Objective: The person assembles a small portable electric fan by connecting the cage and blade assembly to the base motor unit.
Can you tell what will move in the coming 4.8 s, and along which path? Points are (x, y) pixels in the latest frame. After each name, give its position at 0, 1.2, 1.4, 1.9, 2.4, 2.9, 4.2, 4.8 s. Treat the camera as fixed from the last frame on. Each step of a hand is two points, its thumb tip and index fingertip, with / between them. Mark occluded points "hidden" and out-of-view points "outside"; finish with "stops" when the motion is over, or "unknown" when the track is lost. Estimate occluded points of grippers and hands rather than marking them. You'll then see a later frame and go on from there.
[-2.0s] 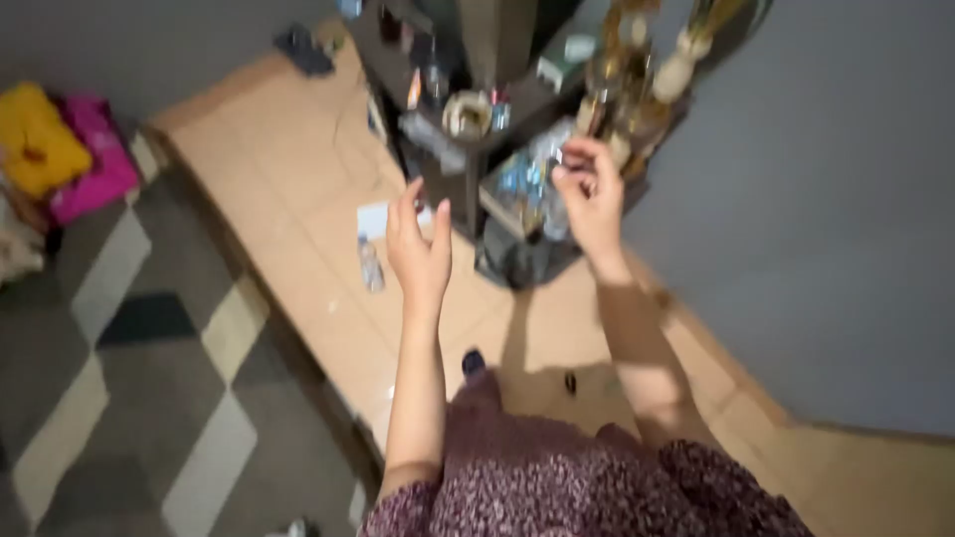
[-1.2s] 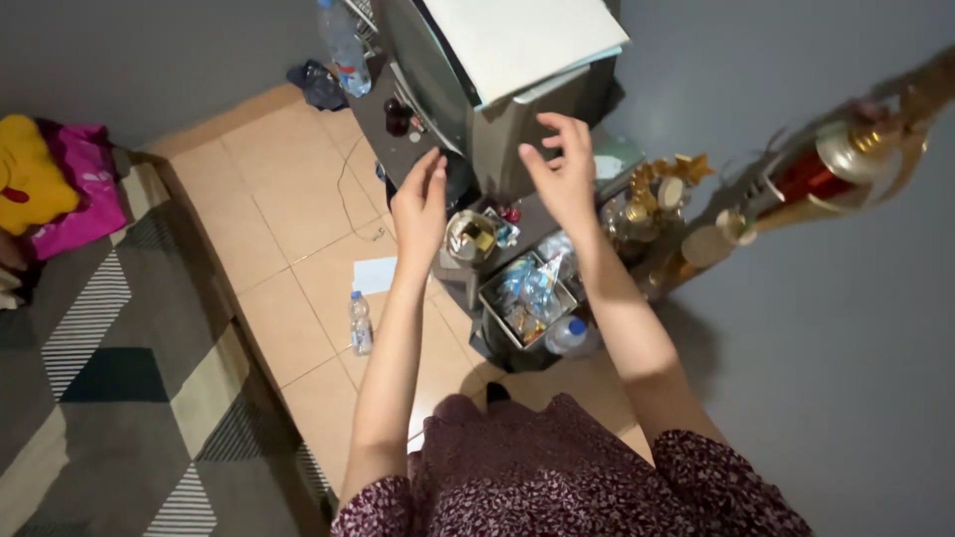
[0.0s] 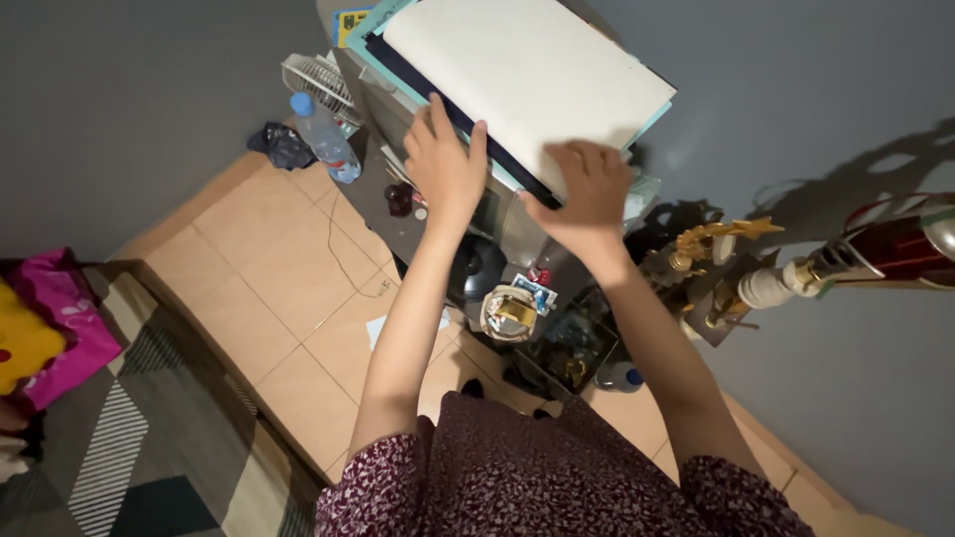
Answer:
bright blue booklet: (352, 27) (352, 27) (352, 18) outside outside outside outside outside
small dark blue card case: hidden hidden hidden hidden hidden hidden (383, 83) (370, 4)
left hand: (482, 127)/(433, 96) (347, 35)/(342, 59) (342, 28)/(338, 45) outside outside (406, 13)/outside (370, 76)/(381, 89) (344, 4)/(348, 17)
right hand: (526, 197)/(549, 150) (515, 171)/(527, 135) (515, 172)/(528, 139) (522, 170)/(535, 140) (523, 170)/(534, 141) (518, 164)/(531, 136) (526, 170)/(538, 144) (523, 173)/(533, 146)

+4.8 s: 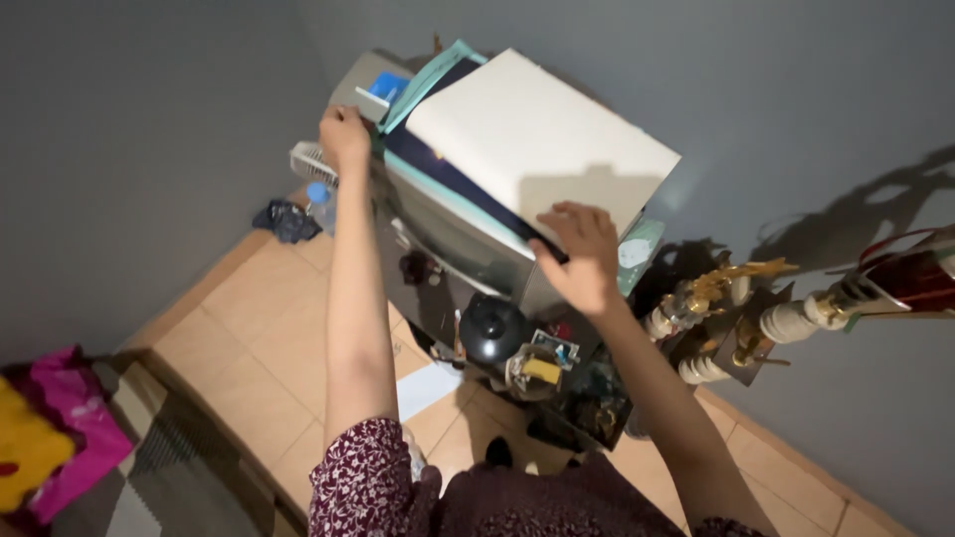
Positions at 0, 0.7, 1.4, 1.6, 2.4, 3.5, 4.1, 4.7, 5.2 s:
small dark blue card case: (372, 100) (391, 96) (383, 106) (383, 106) hidden hidden hidden hidden hidden
blue foil packet: (555, 349) (555, 349) (555, 349) (555, 349) (555, 349) (555, 349) (555, 347) (586, 346) (577, 413)
left hand: (347, 103)/(351, 113) (396, 101)/(382, 101) (379, 147)/(373, 140) (418, 216)/(415, 209) (458, 390)/(438, 382) (476, 461)/(458, 451) (537, 430)/(523, 422) (573, 413)/(561, 404) (573, 418)/(567, 415)
right hand: (536, 244)/(543, 219) (535, 243)/(539, 218) (552, 244)/(555, 224) (569, 247)/(572, 235) (611, 355)/(616, 340) (586, 364)/(594, 354) (569, 344)/(577, 335) (590, 330)/(594, 327) (576, 390)/(567, 381)

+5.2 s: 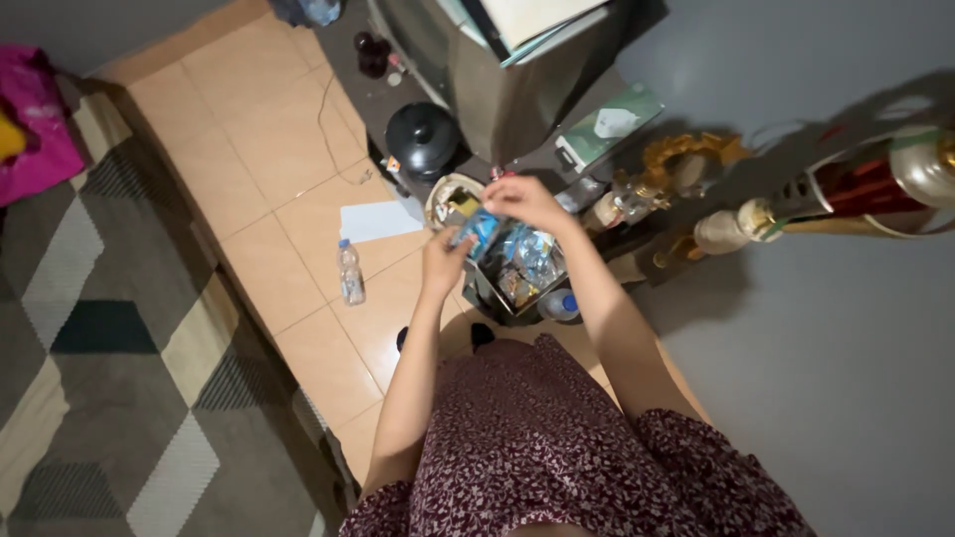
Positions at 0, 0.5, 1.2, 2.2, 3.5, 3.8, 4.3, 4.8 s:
blue foil packet: (479, 231) (375, 243) (374, 246) (391, 247) (396, 249) (400, 245) (440, 219) (559, 168)
small round red container: (500, 173) (501, 176) (508, 185) (515, 190) (552, 184) stops
left hand: (474, 236)/(472, 233) (375, 251)/(375, 252) (378, 258)/(377, 258) (395, 259)/(393, 256) (399, 261)/(397, 259) (402, 259)/(401, 256) (439, 233)/(438, 222) (450, 214)/(425, 193)
right hand: (486, 209)/(482, 199) (505, 183)/(500, 163) (497, 196)/(503, 176) (504, 194)/(513, 170) (542, 186)/(557, 168) (546, 177)/(568, 158) (452, 221)/(451, 229) (552, 176)/(556, 184)

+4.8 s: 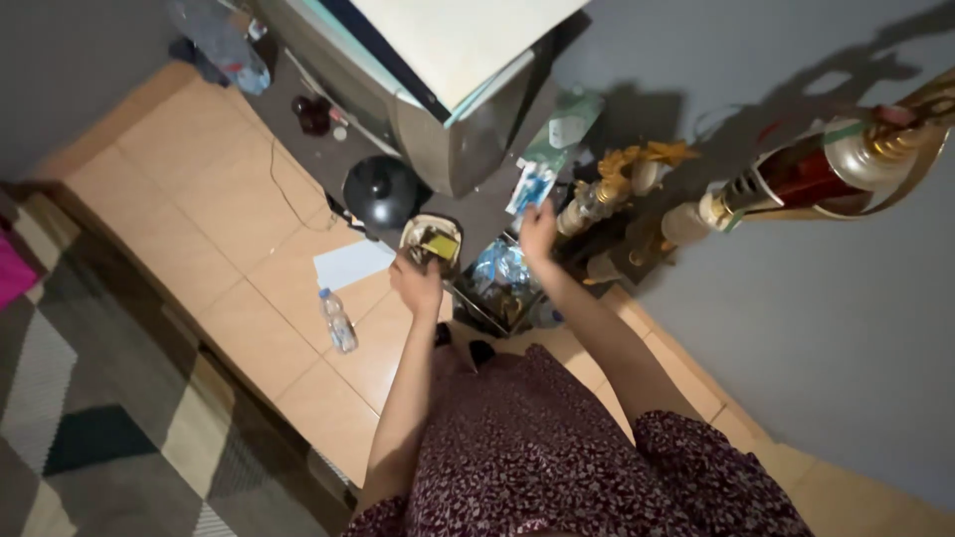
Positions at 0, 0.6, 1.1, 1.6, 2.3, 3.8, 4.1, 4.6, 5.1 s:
blue foil packet: (531, 189) (556, 146) (546, 135) (551, 120) (551, 120) hidden hidden hidden hidden
cream ashtray with yellow box: (431, 243) (432, 233) (437, 229) (479, 212) (517, 174) (543, 143) stops
black lidded jar: (380, 191) (380, 191) (380, 191) (380, 191) (380, 191) (380, 191) (390, 180) (419, 208) (489, 196)
left hand: (435, 259)/(404, 244) (418, 248)/(400, 240) (420, 239)/(410, 241) (459, 225)/(451, 219) (489, 188)/(475, 170) (385, 222)/(386, 221) (368, 186)/(346, 182) (406, 222)/(398, 227) (478, 214)/(465, 215)
right hand: (526, 198)/(532, 204) (550, 160)/(569, 151) (542, 164)/(551, 137) (539, 152)/(545, 144) (540, 181)/(535, 176) (511, 174)/(518, 172) (424, 184)/(425, 177) (432, 203)/(436, 192) (507, 190)/(509, 181)

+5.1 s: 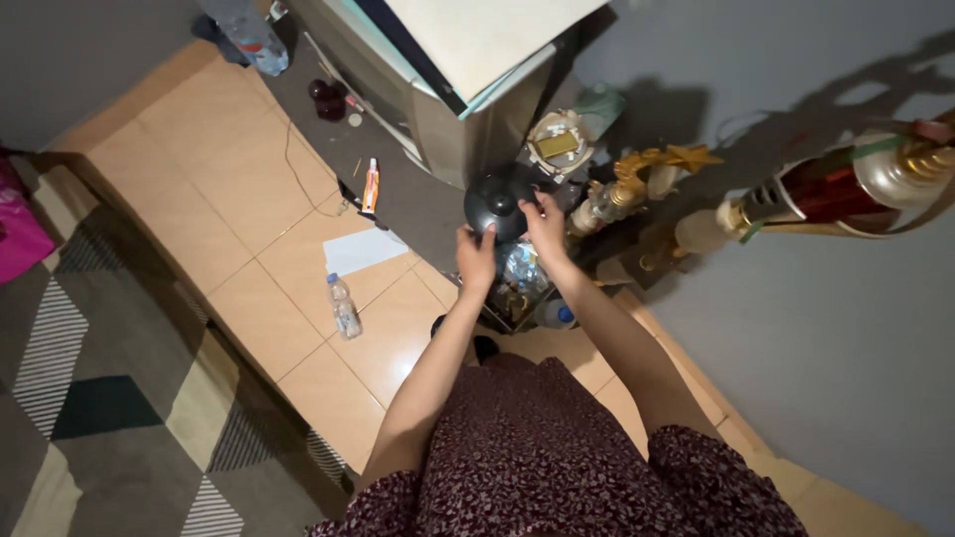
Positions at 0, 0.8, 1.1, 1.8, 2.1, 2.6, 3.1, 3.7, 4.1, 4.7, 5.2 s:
black lidded jar: (503, 203) (518, 197) (522, 211) stops
orange and white tube: (370, 186) (370, 186) (370, 186) (376, 198) (389, 190) (405, 196) (482, 229) (472, 229) (504, 233) stops
left hand: (490, 223)/(477, 223) (505, 228)/(481, 212) (461, 249)/(442, 239) (305, 303)/(303, 294) (247, 295)/(248, 286) (276, 258)/(277, 250) (369, 261)/(355, 247) (356, 304)/(349, 294) (327, 330)/(321, 323) (93, 402)/(77, 389) outside
right hand: (521, 200)/(524, 191) (545, 197)/(553, 190) (507, 258)/(511, 251) (362, 218)/(357, 199) (350, 214)/(348, 195) (392, 219)/(390, 205) (476, 247)/(479, 244) (472, 255)/(463, 241) (399, 283)/(387, 251) (184, 323)/(181, 291) (69, 292)/(64, 267)

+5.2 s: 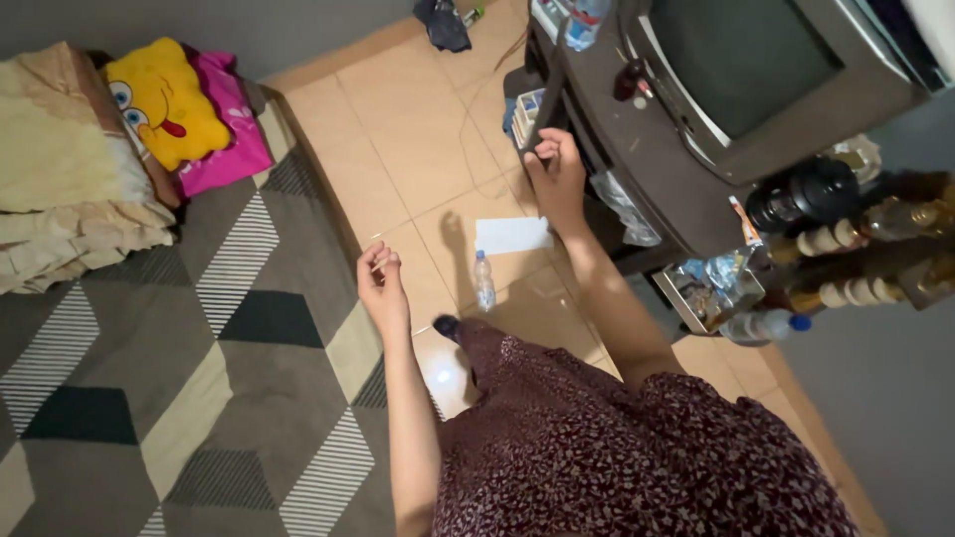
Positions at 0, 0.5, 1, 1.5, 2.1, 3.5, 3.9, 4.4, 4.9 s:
dark red perfume bottle: (628, 81) (628, 81) (628, 81) (628, 81) (644, 53) (632, 4) (632, 3) outside outside
large water bottle with light blue cap: (586, 21) (586, 21) (586, 21) (586, 21) outside outside outside outside outside
left hand: (391, 255)/(382, 245) (339, 117)/(334, 109) outside outside outside outside outside outside outside
right hand: (527, 155)/(540, 133) (513, 27)/(525, 7) outside (627, 38)/(644, 35) (634, 49)/(662, 49) (621, 6)/(641, 21) (621, 9)/(637, 27) (629, 42)/(640, 42) (624, 49)/(634, 50)

